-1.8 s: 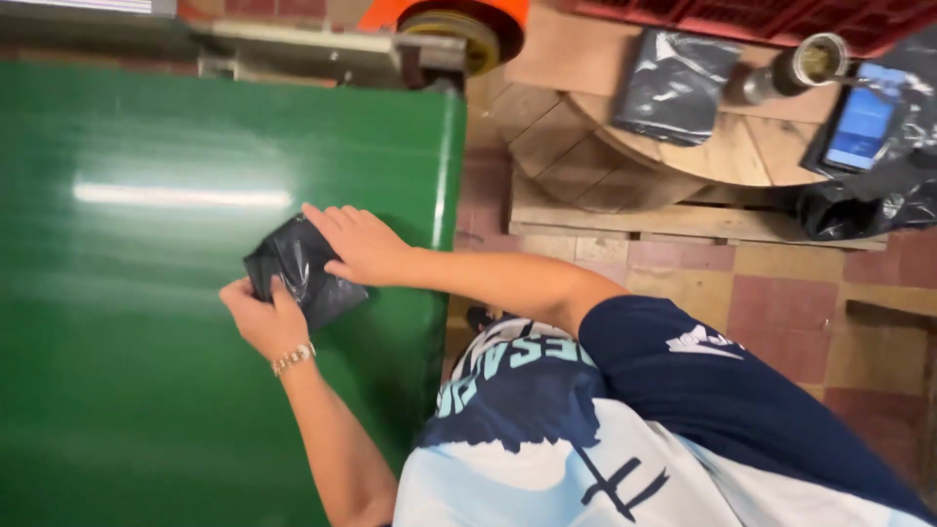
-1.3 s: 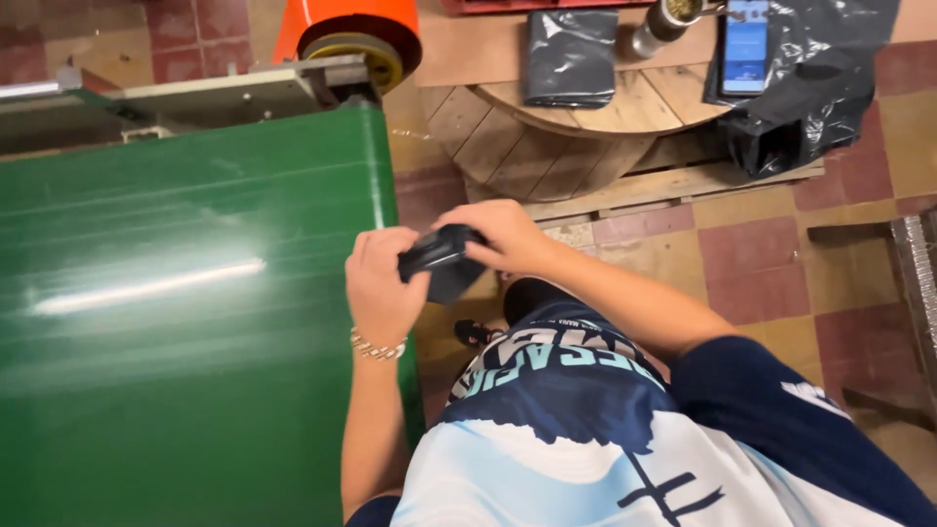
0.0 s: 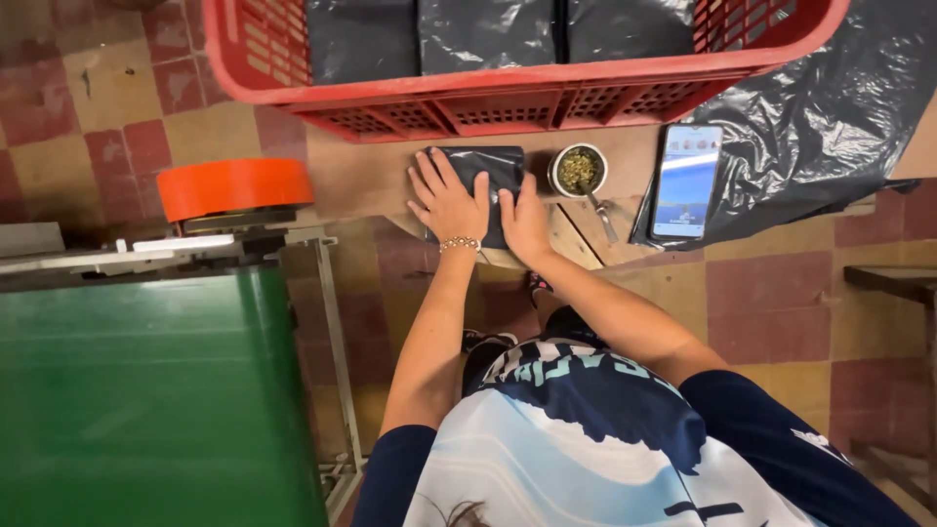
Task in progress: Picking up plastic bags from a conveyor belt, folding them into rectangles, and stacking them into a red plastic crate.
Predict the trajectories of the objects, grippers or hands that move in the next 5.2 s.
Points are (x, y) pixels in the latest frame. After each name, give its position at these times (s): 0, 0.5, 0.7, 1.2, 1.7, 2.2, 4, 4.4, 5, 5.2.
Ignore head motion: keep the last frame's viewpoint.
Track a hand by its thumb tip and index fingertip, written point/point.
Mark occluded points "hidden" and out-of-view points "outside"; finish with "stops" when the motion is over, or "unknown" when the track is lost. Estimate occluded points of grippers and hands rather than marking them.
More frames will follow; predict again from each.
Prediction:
folded black plastic bag bundle: (480, 190) (472, 195) (463, 204) (443, 292) (405, 341) outside hidden hidden hidden hidden
left hand: (485, 173)/(436, 151) (452, 173)/(412, 159) (461, 182)/(439, 184) (417, 301)/(389, 286) (325, 365)/(322, 311) (321, 370)/(336, 338) (300, 421)/(310, 396) (302, 451)/(298, 436) (335, 503)/(307, 496) (329, 522)/(303, 510)
right hand: (502, 189)/(515, 170) (502, 207)/(531, 172) (498, 211)/(523, 183) (474, 305)/(475, 216) (460, 331)/(440, 265) outside unknown

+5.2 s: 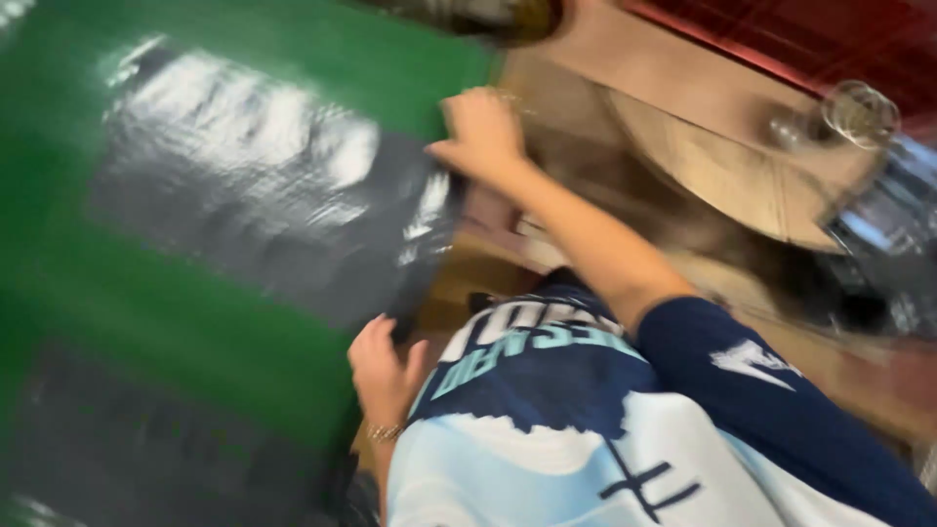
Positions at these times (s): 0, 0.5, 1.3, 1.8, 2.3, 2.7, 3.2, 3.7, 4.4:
black plastic bag: (271, 187) (283, 195) (225, 171) (211, 163) (213, 183) (224, 180) (220, 193) (268, 183) (258, 180)
left hand: (419, 343)/(392, 322) (388, 310)/(380, 299) (99, 215)/(96, 222) (167, 181)/(159, 185) (81, 280)/(146, 231) (189, 242)/(141, 255) (258, 248)/(184, 239) (241, 212)/(269, 224) (231, 267)/(200, 281)
right hand: (430, 149)/(460, 131) (449, 154)/(469, 155) (113, 70)/(129, 58) (115, 93)/(139, 57) (170, 98)/(156, 100) (258, 130)/(247, 123) (218, 162)/(174, 120) (341, 212)/(332, 224) (314, 227)/(296, 219)

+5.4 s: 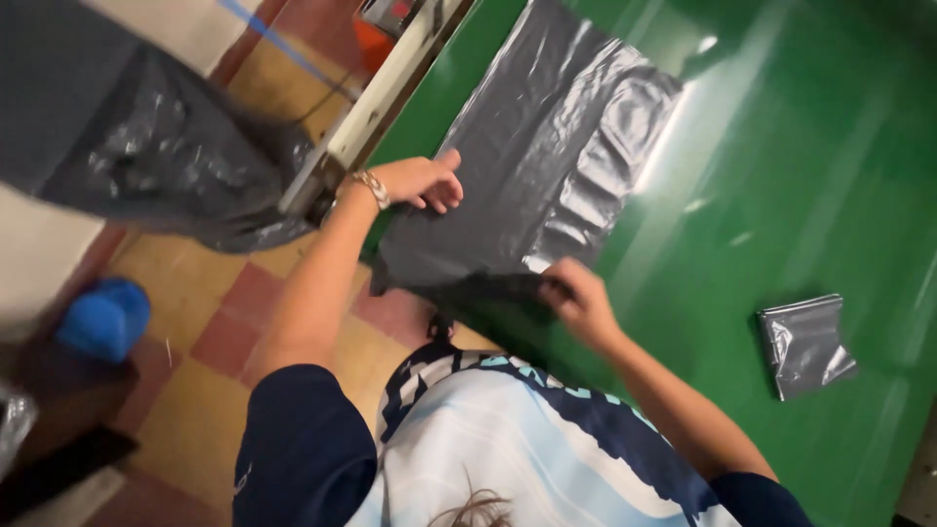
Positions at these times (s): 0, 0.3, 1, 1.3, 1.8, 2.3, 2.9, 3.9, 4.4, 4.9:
black plastic bag: (530, 161) (554, 139) (565, 139) (567, 123) (537, 154) (532, 148) (547, 189) (629, 256) (800, 328) (771, 316)
left hand: (456, 148)/(462, 197) (507, 0)/(478, 19) (571, 45)/(554, 13) (529, 4)/(553, 68) (483, 88)/(476, 65) (520, 134)/(518, 74) (492, 234)/(481, 222) (645, 238)/(646, 228) (816, 308)/(808, 291) (781, 298)/(787, 278)
right hand: (543, 288)/(541, 279) (664, 114)/(662, 120) (642, 104)/(671, 92) (658, 88)/(672, 73) (595, 204)/(596, 194) (554, 161)/(598, 120) (499, 232)/(504, 201) (643, 278)/(663, 272) (851, 375)/(901, 383) (828, 360)/(865, 363)

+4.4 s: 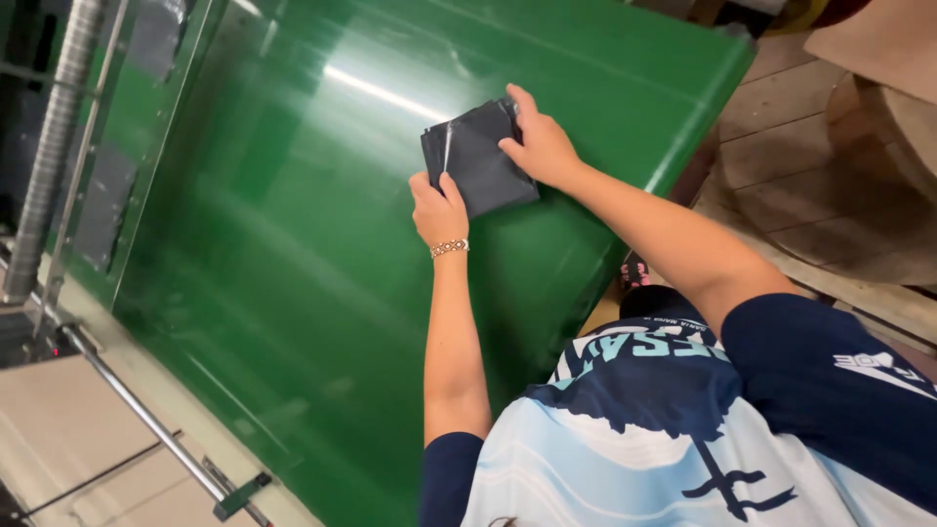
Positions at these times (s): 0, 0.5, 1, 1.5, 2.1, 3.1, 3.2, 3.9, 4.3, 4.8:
black plastic bag: (479, 158) (479, 166) (534, 204) (683, 359) outside outside stops
left hand: (443, 177)/(431, 178) (453, 172)/(433, 169) (522, 216)/(515, 209) (684, 350)/(695, 341) (859, 293)/(865, 274) outside outside outside outside (928, 306)/(924, 301)
right hand: (505, 141)/(509, 85) (501, 142)/(504, 97) (563, 208)/(560, 135) (733, 383)/(732, 345) outside outside outside outside outside outside

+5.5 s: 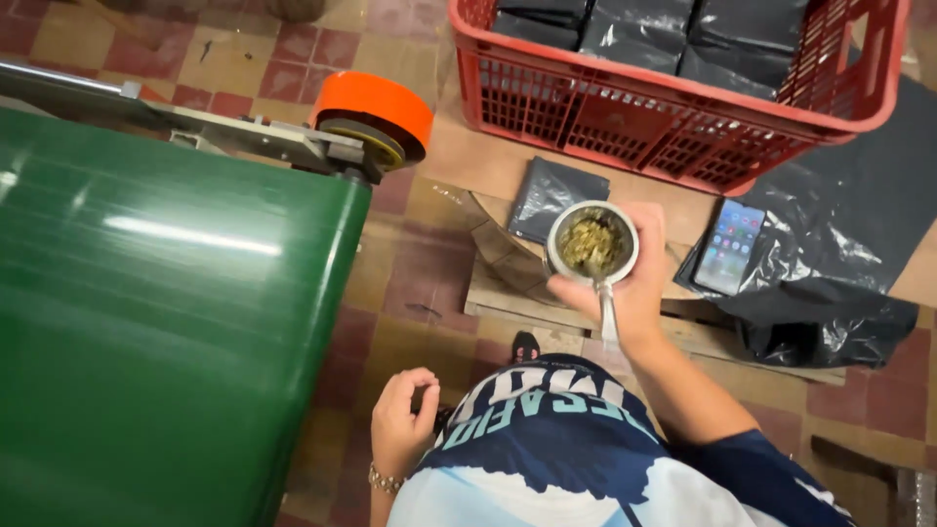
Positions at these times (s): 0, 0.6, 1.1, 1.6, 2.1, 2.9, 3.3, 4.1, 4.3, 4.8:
metal mate cup with straw: (591, 244) (599, 411) (630, 407) (641, 389) (656, 197) (659, 189) (659, 189) hidden hidden hidden
left hand: (430, 386)/(435, 383) (444, 382)/(446, 377) (455, 373)/(458, 369) (461, 370)/(462, 365) (440, 382)/(442, 381) (291, 422)/(280, 405) (271, 433)/(271, 425) (80, 393)/(73, 401) (93, 392)/(72, 406) (94, 388)/(35, 406)
right hand: (553, 276)/(605, 217) (554, 472)/(596, 344) (585, 467)/(628, 340) (599, 452)/(639, 327) (622, 211)/(663, 174) (504, 265)/(510, 257) (350, 268)/(373, 250) (85, 245)/(117, 250) (110, 268)/(111, 239) (153, 273)/(135, 250)

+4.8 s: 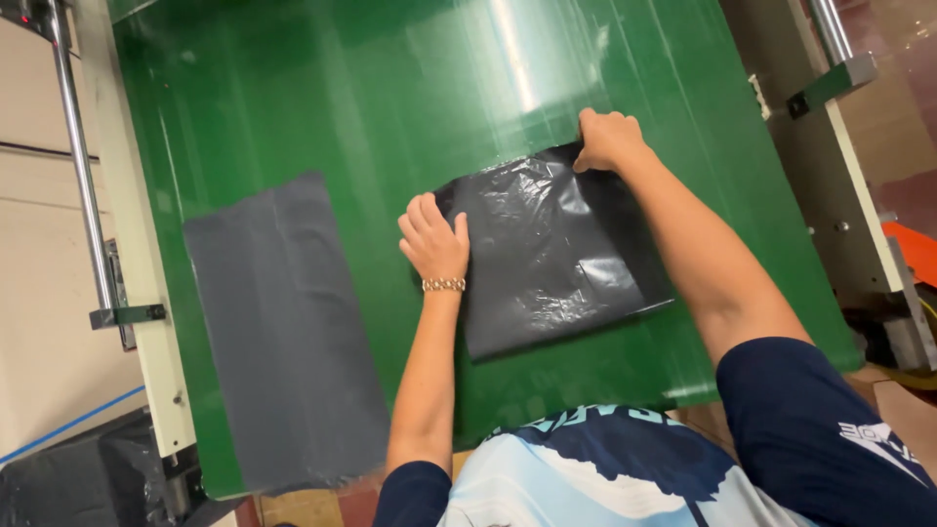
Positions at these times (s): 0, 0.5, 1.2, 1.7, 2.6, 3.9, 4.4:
black plastic bag: (553, 252) (548, 288) (559, 295) (570, 301) (571, 315) stops
black plastic bag: (286, 337) (286, 337) (286, 337) (286, 337) (286, 337) (310, 256) (301, 254)
left hand: (461, 219)/(429, 197) (411, 264)/(458, 262) (552, 317)/(522, 269) (524, 377)/(509, 373) (407, 376)/(395, 371) (205, 246)/(197, 248) (183, 256)/(218, 252)
right hand: (576, 172)/(587, 137) (616, 267)/(609, 259) (536, 306)/(551, 250) (528, 373)/(517, 344) (468, 446)/(450, 436) (295, 182)/(310, 182) (291, 195)/(291, 176)

